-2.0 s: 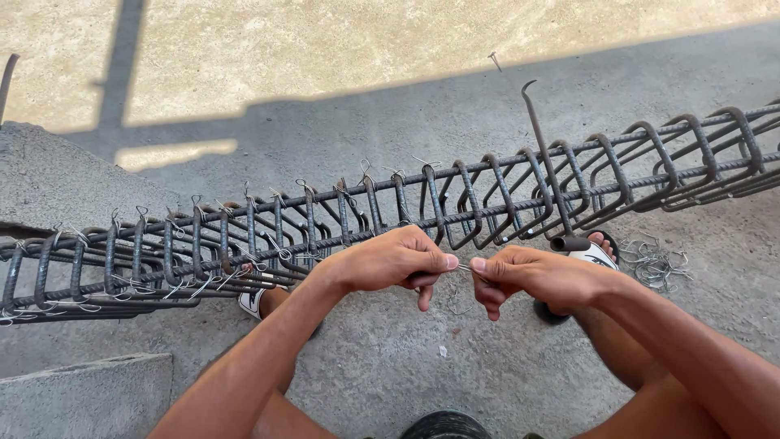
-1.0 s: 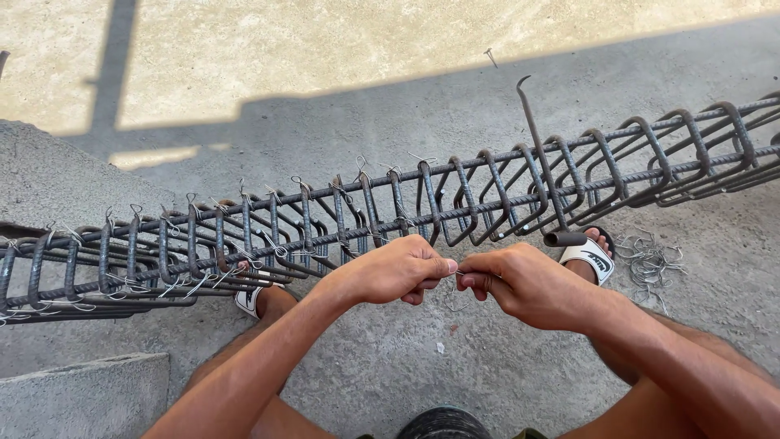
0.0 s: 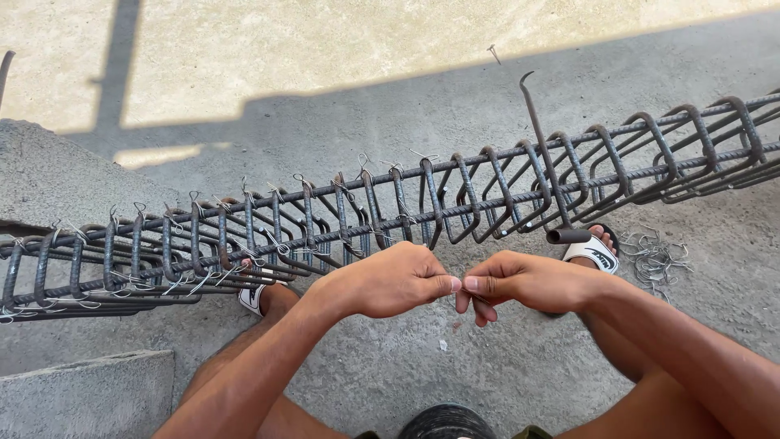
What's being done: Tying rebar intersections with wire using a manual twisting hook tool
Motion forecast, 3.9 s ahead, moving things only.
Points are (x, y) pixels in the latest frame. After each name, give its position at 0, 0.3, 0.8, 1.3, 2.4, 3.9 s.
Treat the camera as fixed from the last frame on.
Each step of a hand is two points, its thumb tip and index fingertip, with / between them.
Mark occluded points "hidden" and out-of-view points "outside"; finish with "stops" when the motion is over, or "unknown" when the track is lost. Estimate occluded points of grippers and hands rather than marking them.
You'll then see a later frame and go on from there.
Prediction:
thin silver tie wire: (463, 285) (462, 289) (467, 255) (460, 284) (455, 268) (465, 265)
left hand: (453, 280)/(404, 298) (453, 288)/(401, 302) (461, 245)/(433, 283) (451, 273)/(416, 300) (434, 259)/(428, 290) (457, 255)/(453, 288)
right hand: (464, 279)/(479, 317) (468, 284)/(462, 318) (484, 256)/(493, 284) (472, 290)/(487, 315) (475, 269)/(491, 290) (474, 266)/(505, 281)

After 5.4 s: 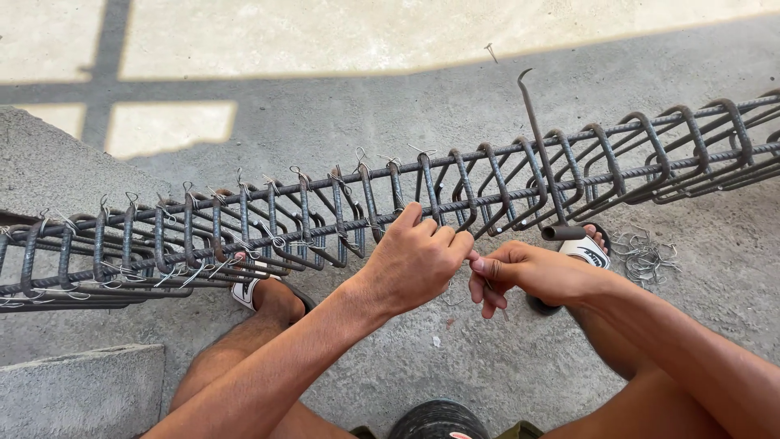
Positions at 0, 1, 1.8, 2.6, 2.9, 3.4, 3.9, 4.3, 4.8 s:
thin silver tie wire: (473, 263) (470, 229) (468, 243) (457, 259) (460, 257) (485, 236) (486, 252) (485, 260) (478, 258)
left hand: (457, 243)/(450, 245) (457, 212)/(439, 221) (459, 213)/(435, 218) (452, 227)/(427, 265) (460, 230)/(446, 273) (474, 210)/(475, 252) (487, 225)/(453, 273) (491, 244)/(448, 285) (489, 238)/(465, 285)
right hand: (473, 262)/(482, 306) (474, 232)/(489, 274) (478, 255)/(478, 285) (481, 266)/(490, 273) (472, 267)/(482, 260) (493, 229)/(522, 274) (485, 246)/(533, 279) (482, 262)/(528, 288) (479, 248)/(496, 296)

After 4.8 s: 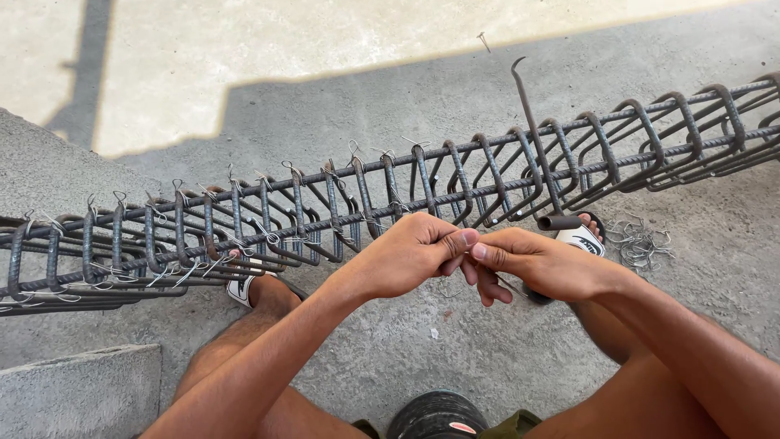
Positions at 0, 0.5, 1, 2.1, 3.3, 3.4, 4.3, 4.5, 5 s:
thin silver tie wire: (469, 252) (451, 252) (461, 247) (465, 251) (465, 238) (464, 241) (456, 235) stops
left hand: (480, 232)/(456, 281) (473, 258)/(455, 287) (465, 224)/(442, 266) (453, 245)/(426, 286) (429, 231)/(397, 264) (429, 232)/(395, 261) (433, 220)/(421, 251) (429, 218)/(421, 252) (435, 218)/(428, 253)
right hand: (470, 243)/(488, 291) (467, 255)/(491, 291) (463, 246)/(482, 290) (488, 254)/(486, 252) (515, 251)/(505, 225) (506, 248)/(498, 239) (478, 247)/(482, 253) (473, 249)/(480, 261) (469, 245)/(482, 268)

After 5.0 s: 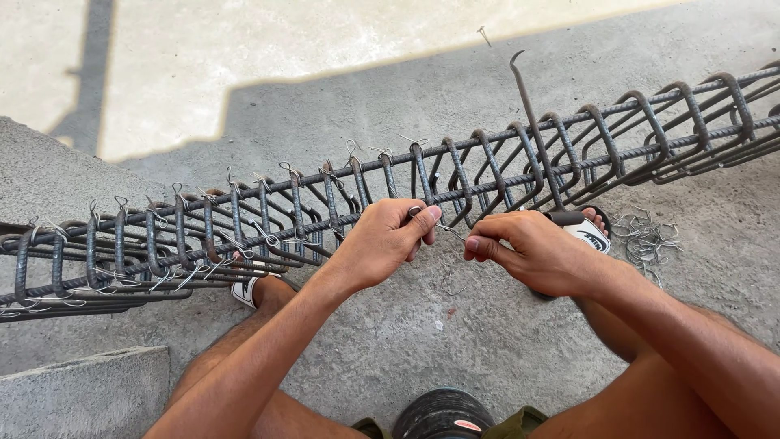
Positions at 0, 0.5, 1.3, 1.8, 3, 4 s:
thin silver tie wire: (453, 232) (442, 219) (460, 229) (444, 223) (439, 215) (443, 217)
left hand: (433, 213)/(428, 248) (415, 191)/(413, 233) (406, 166)/(394, 196) (413, 191)/(398, 190) (392, 182)/(397, 183) (407, 180)/(393, 177)
right hand: (469, 239)/(482, 262) (465, 241)/(470, 242) (504, 272)/(510, 281) (462, 243)/(467, 257) (451, 231)/(454, 243) (463, 234)/(458, 252)

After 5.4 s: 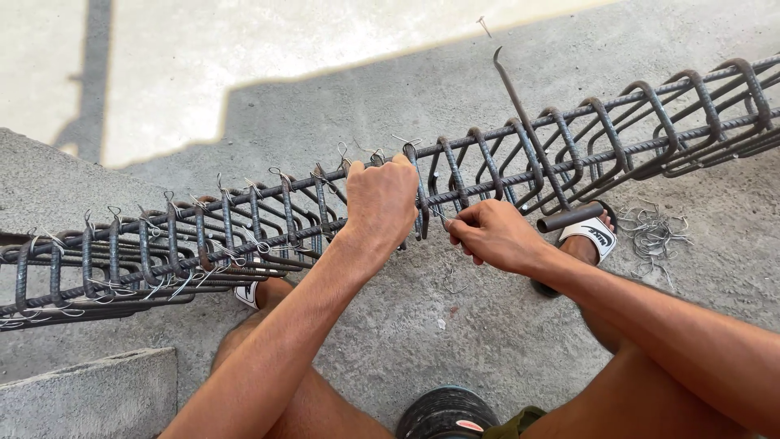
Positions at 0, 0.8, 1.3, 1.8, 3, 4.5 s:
left hand: (391, 194)/(395, 182) (394, 193)/(396, 196) (408, 189)/(391, 189) (409, 189)/(391, 190) (414, 208)/(404, 203) (424, 206)/(415, 205)
right hand: (455, 229)/(459, 251) (448, 221)/(452, 244) (452, 217)/(452, 228) (444, 219)/(442, 214) (441, 204)/(454, 213) (447, 198)/(448, 217)

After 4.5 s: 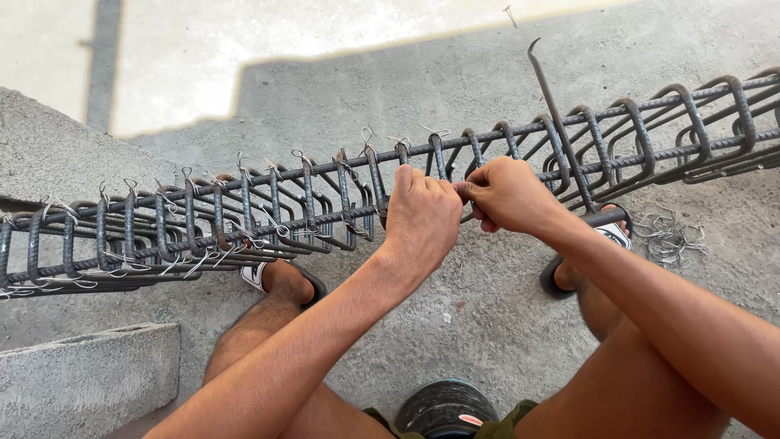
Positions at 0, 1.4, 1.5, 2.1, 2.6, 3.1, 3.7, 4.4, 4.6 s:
thin silver tie wire: (462, 193) hidden hidden hidden (460, 178) (450, 170) (456, 195) stops
T-handled metal twisting hook: (563, 133) (568, 214) (555, 238) (538, 256) (535, 260) (536, 263) (530, 271) (536, 279) (554, 275)
left hand: (440, 197)/(430, 195) (448, 188)/(433, 197) (449, 188)/(435, 196) (455, 190)/(438, 197) (456, 190)/(438, 197) (451, 174)/(433, 191) (442, 177)/(446, 177) (467, 177)/(454, 180) (467, 179)/(451, 176)
right hand: (464, 190)/(464, 210) (627, 259)/(618, 228) (620, 294)/(616, 257) (607, 304)/(589, 277) (615, 320)/(600, 270) (615, 337)/(599, 284) (607, 346)/(587, 297) (595, 379)/(586, 301) (638, 372)/(632, 301)

